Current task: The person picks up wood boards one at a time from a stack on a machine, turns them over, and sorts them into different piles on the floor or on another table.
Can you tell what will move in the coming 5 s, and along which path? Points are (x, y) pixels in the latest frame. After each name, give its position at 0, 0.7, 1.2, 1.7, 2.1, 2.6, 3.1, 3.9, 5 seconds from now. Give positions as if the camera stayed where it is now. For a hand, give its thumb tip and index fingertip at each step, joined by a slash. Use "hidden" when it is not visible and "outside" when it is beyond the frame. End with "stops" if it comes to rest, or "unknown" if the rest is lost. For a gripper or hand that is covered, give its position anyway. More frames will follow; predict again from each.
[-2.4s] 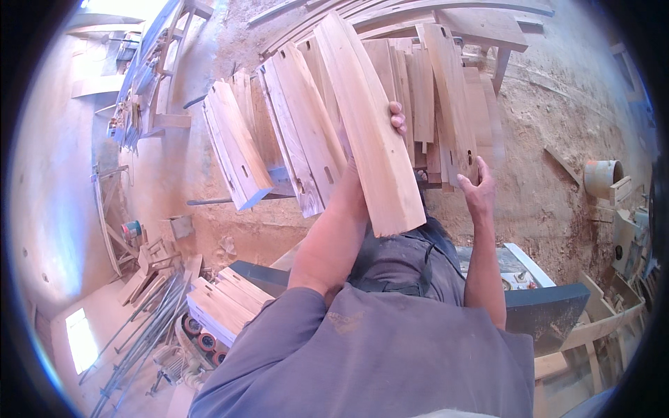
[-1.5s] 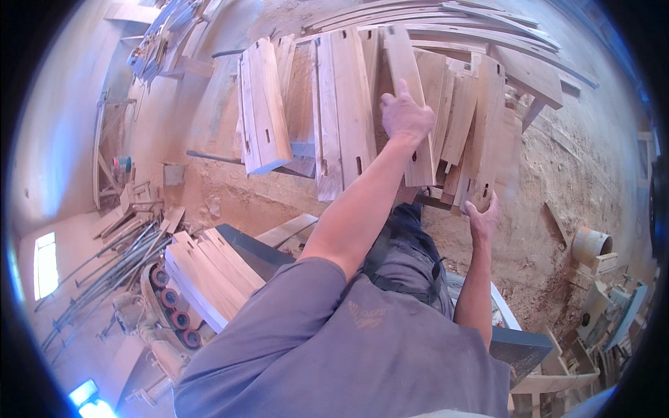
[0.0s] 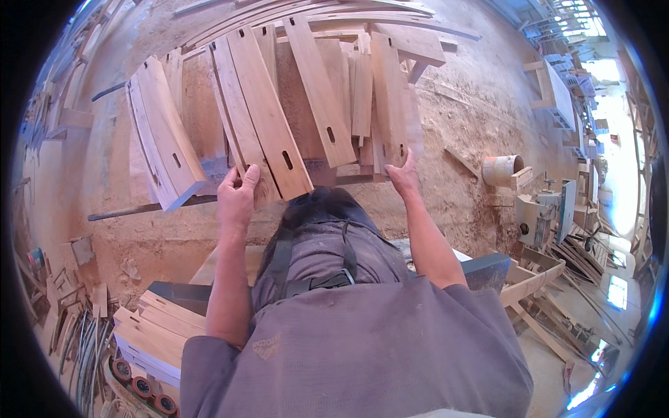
slotted wooden board with rough edge: (240, 117) (245, 117) (245, 119) (231, 128) (233, 129) (236, 129) (240, 125) (210, 136) (202, 128)
left hand: (253, 166)/(253, 165) (258, 181)/(259, 179) (265, 182)/(263, 170) (269, 199)/(240, 181) (269, 198)/(241, 183) (282, 199)/(243, 177) (282, 195)/(241, 174) (207, 212)/(230, 192) (261, 172)/(241, 164)

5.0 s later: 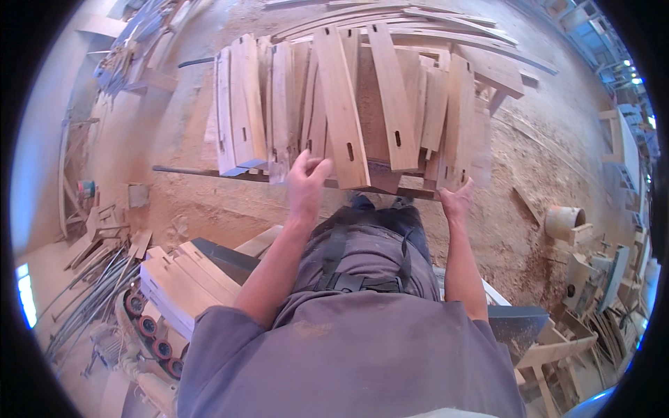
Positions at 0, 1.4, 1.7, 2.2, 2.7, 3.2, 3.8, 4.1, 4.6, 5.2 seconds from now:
slotted wooden board: (392, 94) (392, 94) (392, 94) (392, 94) (377, 106) (383, 99) (377, 118) (375, 123) (379, 123) (374, 127)
slotted wooden board: (459, 120) (461, 121) (479, 133) (474, 122) (477, 130) stops
slotted wooden board: (341, 104) (341, 106) (341, 104) (351, 105) (410, 106) (427, 101) (419, 115) stops
left hand: (327, 160)/(310, 151) (352, 125)/(318, 120) (350, 129)/(320, 121) (362, 132)/(341, 122) (388, 141)/(363, 124) (398, 166)/(371, 152) (385, 194)/(365, 163) (385, 198)/(359, 180) (386, 206)/(358, 180) (383, 203)/(360, 181)
right hand: (442, 188)/(469, 177) (460, 169)/(465, 153) (475, 179)/(481, 164) (450, 166)/(469, 146) (430, 172)/(422, 141) (422, 165)/(443, 136) (410, 184)/(438, 152) stops

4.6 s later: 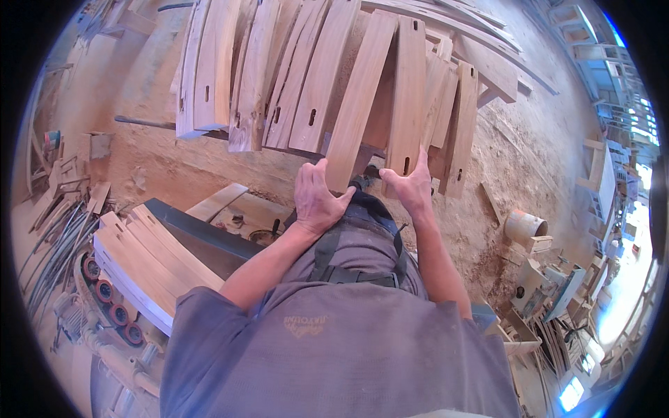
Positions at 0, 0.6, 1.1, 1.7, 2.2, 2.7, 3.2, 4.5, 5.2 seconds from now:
slotted wooden board: (361, 99) (355, 102) (357, 104) (362, 109) (351, 122) (357, 110) (348, 103) (230, 172) (197, 231)
slotted wooden board: (464, 129) (464, 129) (464, 129) (464, 129) (464, 129) (464, 129) (465, 118) (413, 90) (396, 60)
slotted wooden board: (408, 104) (406, 104) (392, 105) (396, 108) (379, 126) (384, 115) (374, 109) (257, 163) (213, 219)
left hand: (351, 189)/(325, 157) (348, 187)/(327, 157) (344, 192)/(354, 171) (332, 168)/(358, 172) (325, 168)/(354, 173) (341, 185)/(328, 163) (370, 169)/(328, 129) (273, 192)/(200, 168) (226, 235)/(187, 234)
right hand: (384, 172)/(418, 144) (384, 171)/(418, 142) (374, 178)/(403, 142) (374, 181)/(407, 143) (363, 191)/(390, 150) (368, 189)/(393, 148) (449, 146)/(473, 135) (415, 116)/(416, 96) (403, 86)/(428, 54)

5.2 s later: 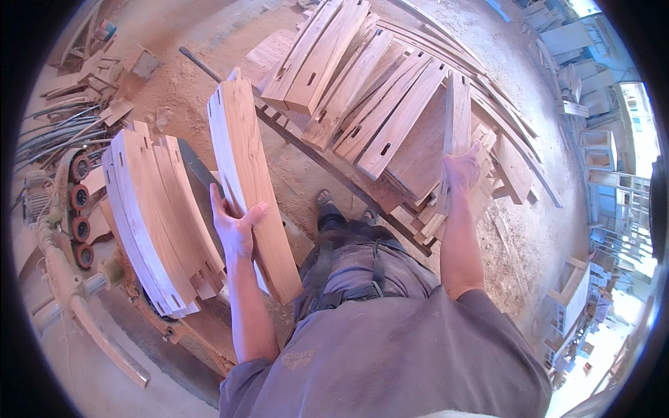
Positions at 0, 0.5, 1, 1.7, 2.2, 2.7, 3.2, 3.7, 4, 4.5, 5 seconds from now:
slotted wooden board: (234, 188) (244, 162) (249, 151) (261, 169) (269, 177) (266, 184) (261, 187) (261, 195) (262, 211) (258, 294) (248, 278)
slotted wooden board: (457, 136) (460, 143) (460, 143) (460, 143) (460, 143) (460, 143) (460, 143) (459, 141) (450, 150) (445, 159) (442, 160)
slotted wooden board with rough edge: (348, 86) (356, 84) (350, 88) (419, 146) (421, 148) (420, 168) (423, 176) (420, 163) stops
slotted wooden board: (255, 186) (267, 165) (269, 156) (283, 170) (290, 181) (286, 189) (280, 191) (282, 199) (286, 210) (285, 281) (266, 274)
left hand: (266, 206)/(216, 186) (272, 198)/(230, 175) (267, 188)/(228, 166) (288, 200)/(237, 175) (288, 204)/(238, 174) (284, 210)/(236, 183) (279, 213)/(233, 185) (285, 224)/(237, 191) (289, 230)/(239, 198) (300, 254)/(243, 241) (273, 295)/(239, 280)
right hand: (453, 158)/(481, 142) (327, 103)/(363, 85) (354, 75)/(382, 68) (402, 154)/(437, 134) (413, 151)/(441, 130) (406, 183)/(436, 160) (416, 179)/(436, 154) (447, 158)/(468, 145) (436, 179)/(450, 160) (433, 188)/(441, 169) (429, 195)/(441, 170)

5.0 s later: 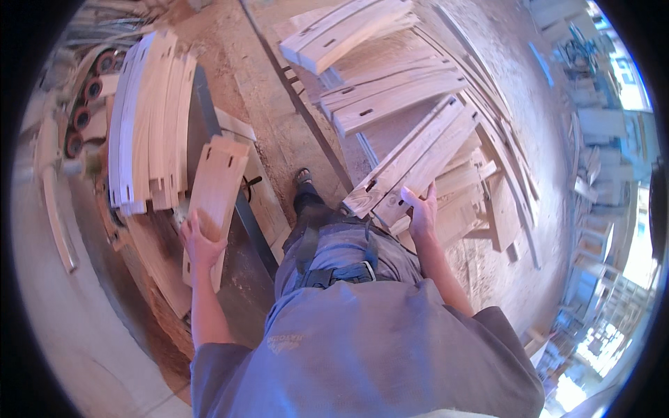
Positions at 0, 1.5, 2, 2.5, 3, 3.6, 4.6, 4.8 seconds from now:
slotted wooden board: (203, 209) (211, 156) stops
slotted wooden board: (431, 165) (451, 233) stops
slotted wooden board with rough edge: (402, 157) (457, 204) (466, 226) (462, 218) (458, 235) stops
slotted wooden board: (222, 212) (203, 172) stops
slotted wooden board with dark streak: (387, 83) (387, 83) (387, 83) (387, 83) (387, 83) (395, 82) (413, 117) (418, 123)
slotted wooden board: (399, 100) (399, 100) (399, 100) (399, 100) (399, 100) (410, 99) (434, 124) (436, 129)
left hand: (222, 239)/(197, 211) (436, 226)/(443, 191) (434, 229)/(445, 197) (428, 219)/(431, 188) (422, 209)/(434, 198) (377, 108)/(380, 78) (423, 147)/(420, 102) (422, 145)/(419, 106)
right hand: (405, 191)/(427, 175) (425, 256)/(440, 246) (411, 243)/(427, 238) (413, 235)/(422, 238) (430, 259)/(438, 262) (407, 171)/(421, 167) (409, 173)/(420, 168) (406, 176)/(415, 173)

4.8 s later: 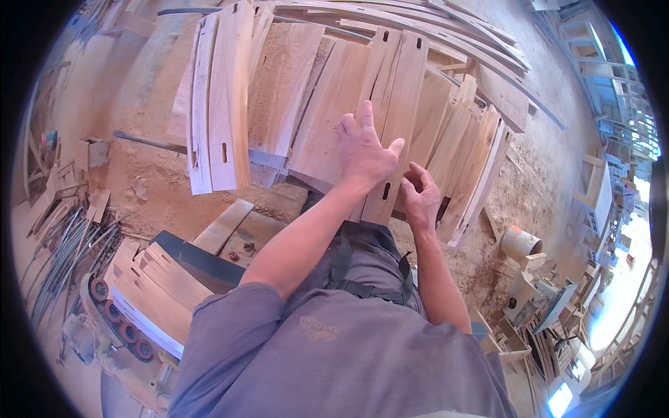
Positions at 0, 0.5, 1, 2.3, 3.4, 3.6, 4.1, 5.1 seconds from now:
slotted wooden board with dark streak: (374, 120) (367, 127) (336, 118) (349, 133) (348, 131) (346, 134) (347, 129) (354, 119)
slotted wooden board: (399, 123) (396, 136) (392, 141) stops
left hand: (396, 145)/(361, 105) (343, 192)/(338, 183) (311, 180)/(333, 183) (334, 201)/(309, 177) (340, 208)/(294, 181) (340, 210)/(293, 181) (335, 203)/(305, 179) (347, 198)/(335, 159)
right hand: (404, 179)/(409, 165) (397, 199)/(397, 187) (403, 236)/(406, 221) (392, 242)/(395, 226) stops

